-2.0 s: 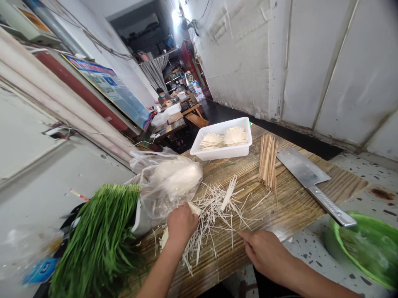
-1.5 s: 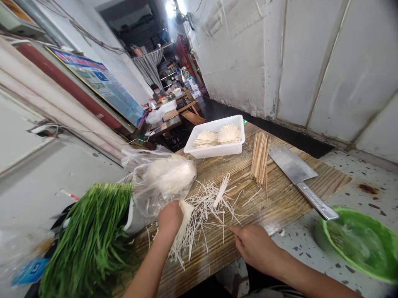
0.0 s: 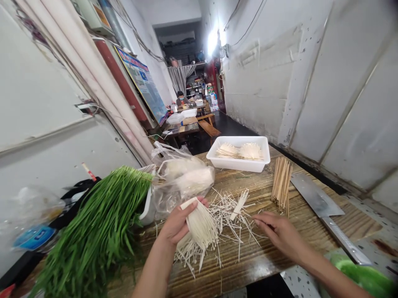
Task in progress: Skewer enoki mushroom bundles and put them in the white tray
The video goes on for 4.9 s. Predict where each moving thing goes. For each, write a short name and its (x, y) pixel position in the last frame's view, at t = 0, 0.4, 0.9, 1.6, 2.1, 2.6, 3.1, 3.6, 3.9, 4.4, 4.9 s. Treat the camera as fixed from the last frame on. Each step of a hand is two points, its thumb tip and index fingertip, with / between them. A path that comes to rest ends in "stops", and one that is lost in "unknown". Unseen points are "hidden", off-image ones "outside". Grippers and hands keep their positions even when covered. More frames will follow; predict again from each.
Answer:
wide enoki mushroom bundle: (200, 222) (203, 225) (208, 230) (213, 234) (214, 235) (215, 236) (217, 234) (218, 235) (220, 236) (221, 238) (228, 224)
bamboo skewer: (255, 219) (252, 215) (253, 204) (283, 218) (283, 219) (284, 220) (285, 220) (288, 222) (287, 221) (279, 219) (259, 215)
left hand: (199, 203)/(201, 199) (203, 204)/(205, 201) (209, 212)/(213, 207) (214, 216)/(217, 213) (215, 219)/(218, 215) (217, 219)/(220, 215) (220, 218)/(223, 214) (224, 218)/(227, 214) (227, 219)/(229, 216) (229, 220)/(232, 217) (224, 218)/(224, 201)
right hand: (257, 221)/(250, 223) (256, 216)/(251, 217) (256, 209)/(250, 208) (251, 220)/(240, 215) (250, 223)/(239, 217) (254, 222)/(241, 217) (252, 222)/(243, 220) (253, 223)/(245, 221) (253, 221)/(244, 222) (248, 220)/(238, 225) (248, 215)/(235, 214)

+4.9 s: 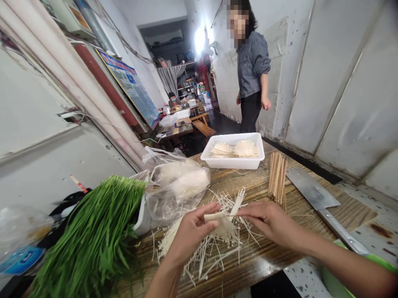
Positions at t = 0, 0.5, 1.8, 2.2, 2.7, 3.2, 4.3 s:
wide enoki mushroom bundle: (224, 227) (224, 225) (229, 231) (229, 231) (230, 235) (231, 242) (237, 249)
bamboo skewer: (255, 215) (251, 215) (255, 219) (254, 218) (253, 222) (254, 225) (256, 227)
left hand: (220, 222)/(219, 203) (218, 220)/(221, 215) (223, 226)/(225, 221) (224, 227)/(227, 220) (224, 229)/(228, 223) (226, 236)/(229, 234) (233, 239)/(237, 232)
right hand: (244, 217)/(231, 216) (246, 217)/(234, 216) (249, 221)/(240, 226) (248, 220)/(239, 225) (253, 226)/(233, 226) (258, 228)/(235, 229) (250, 231)/(242, 238)

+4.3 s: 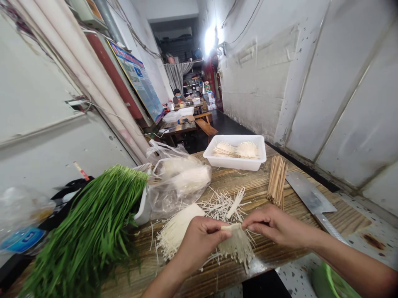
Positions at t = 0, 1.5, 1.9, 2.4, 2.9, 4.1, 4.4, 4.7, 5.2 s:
wide enoki mushroom bundle: (235, 243) (238, 248) (236, 249) (247, 201) (271, 202) (240, 217) (241, 214) (242, 215) (243, 217)
bamboo skewer: (255, 223) (263, 229) (259, 229) (273, 199) (297, 201) (259, 210) stops
thin enoki mushroom bundle: (236, 203) (236, 203) (236, 203) (236, 202) (236, 202) (220, 206) (221, 205) stops
left hand: (233, 233)/(236, 227) (239, 232)/(243, 227) (236, 232)/(241, 231) (221, 201)/(219, 187) (231, 217)/(230, 219) (217, 194)/(220, 191) (219, 195)/(221, 192) (221, 195)/(223, 194) (223, 195)/(225, 195)
right hand: (249, 226)/(241, 233) (255, 233)/(248, 238) (251, 233)/(243, 235) (271, 208)/(263, 200) (296, 206)/(289, 199) (258, 212)/(246, 212) (257, 209)/(246, 210) (259, 210)/(246, 211) (261, 211)/(247, 209)

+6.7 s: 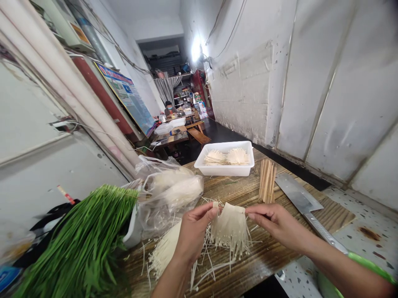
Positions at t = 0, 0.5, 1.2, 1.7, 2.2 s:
wide enoki mushroom bundle: (233, 225) (234, 231) (230, 226) (225, 201) (210, 203)
bamboo skewer: (250, 214) (250, 215) (246, 214) (243, 199) (217, 213)
thin enoki mushroom bundle: (215, 220) (217, 225) (218, 224) (215, 196) (202, 197)
left hand: (216, 210)/(219, 203) (220, 214)/(222, 209) (224, 216)/(225, 205) (205, 213)/(201, 203) unknown
right hand: (247, 215)/(240, 221) (250, 220)/(240, 219) (243, 215)/(240, 221) (242, 203)/(237, 200) (211, 224)/(212, 212)

